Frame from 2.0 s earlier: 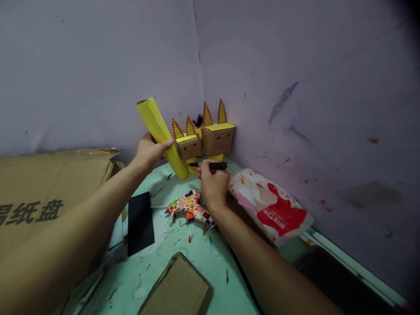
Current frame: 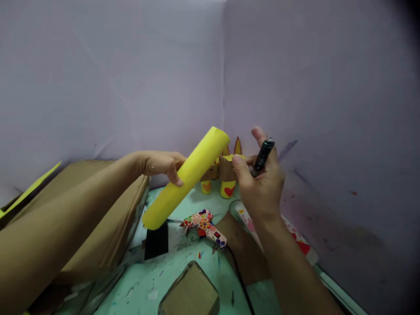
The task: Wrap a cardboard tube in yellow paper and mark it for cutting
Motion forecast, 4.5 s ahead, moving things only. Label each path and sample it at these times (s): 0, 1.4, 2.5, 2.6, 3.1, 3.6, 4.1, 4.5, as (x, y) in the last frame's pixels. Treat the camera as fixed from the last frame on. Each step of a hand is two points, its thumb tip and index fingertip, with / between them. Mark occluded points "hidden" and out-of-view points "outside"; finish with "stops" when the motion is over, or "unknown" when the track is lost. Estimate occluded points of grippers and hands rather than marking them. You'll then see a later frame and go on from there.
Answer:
yellow paper-wrapped tube: (186, 179) (172, 156) (190, 163) (190, 163) (192, 159) stops
black marker pen: (262, 158) (254, 181) (237, 179) (236, 179) (222, 188) (218, 189) (218, 192) (216, 194)
left hand: (185, 186)/(197, 180) (182, 160)/(180, 161) (195, 171)/(193, 171) (195, 171)/(193, 171) (197, 173)/(195, 172) stops
right hand: (235, 158)/(250, 130) (242, 167)/(249, 164) unknown

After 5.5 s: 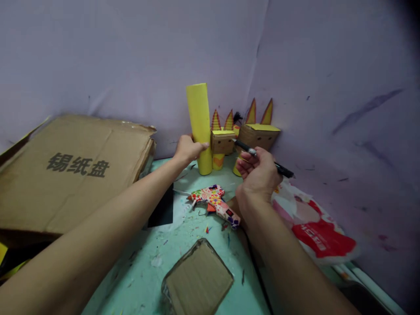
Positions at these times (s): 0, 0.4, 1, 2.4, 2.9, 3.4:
yellow paper-wrapped tube: (201, 129) (188, 121) hidden hidden hidden hidden
black marker pen: (262, 158) (270, 147) (205, 287) (168, 232) outside outside
small cardboard cube: (198, 279) (198, 279) (183, 301) (181, 173) stops
left hand: (206, 141)/(203, 143) (196, 131)/(194, 135) unknown
right hand: (258, 151)/(256, 150) (263, 138)/(261, 137) outside/(181, 289) (163, 266)/(162, 236) unknown

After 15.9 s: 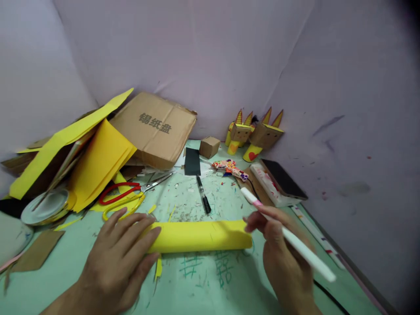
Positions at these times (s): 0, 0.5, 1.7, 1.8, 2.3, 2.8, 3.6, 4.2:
white marker with pink band: (286, 233) (275, 231) (264, 240) (260, 238) (245, 234) (241, 232) (238, 232) (237, 232)
left hand: (152, 249)/(163, 232) (186, 245)/(198, 229) (190, 245)/(203, 230) (190, 246)/(203, 234) (197, 246)/(211, 243) (196, 246)/(209, 243) (196, 247)/(209, 244) (196, 245)/(204, 227)
right hand: (271, 221)/(255, 208) (253, 224)/(247, 213) (282, 241)/(273, 241) (282, 239)/(276, 240) (258, 235)/(257, 236) (255, 236)/(248, 233) (253, 233)/(244, 230) (253, 234)/(244, 229)

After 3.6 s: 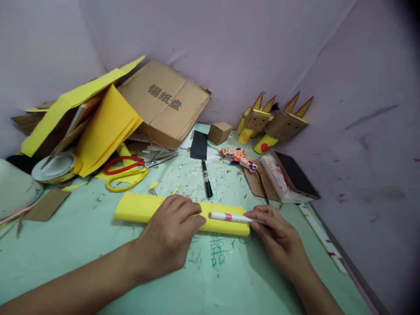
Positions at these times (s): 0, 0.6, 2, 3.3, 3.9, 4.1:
white marker with pink band: (238, 219) (237, 219) (239, 222) (240, 222) (239, 230) (220, 231)
left hand: (193, 225)/(207, 224) (193, 224)/(203, 209) (191, 220)/(201, 206) (198, 224)/(204, 203) (208, 225)/(216, 203) (200, 222)/(206, 222)
right hand: (254, 222)/(245, 218) (253, 223)/(244, 217) (255, 228)/(248, 223) (259, 229)/(253, 223) (253, 241)/(252, 237) (254, 235)/(254, 220)

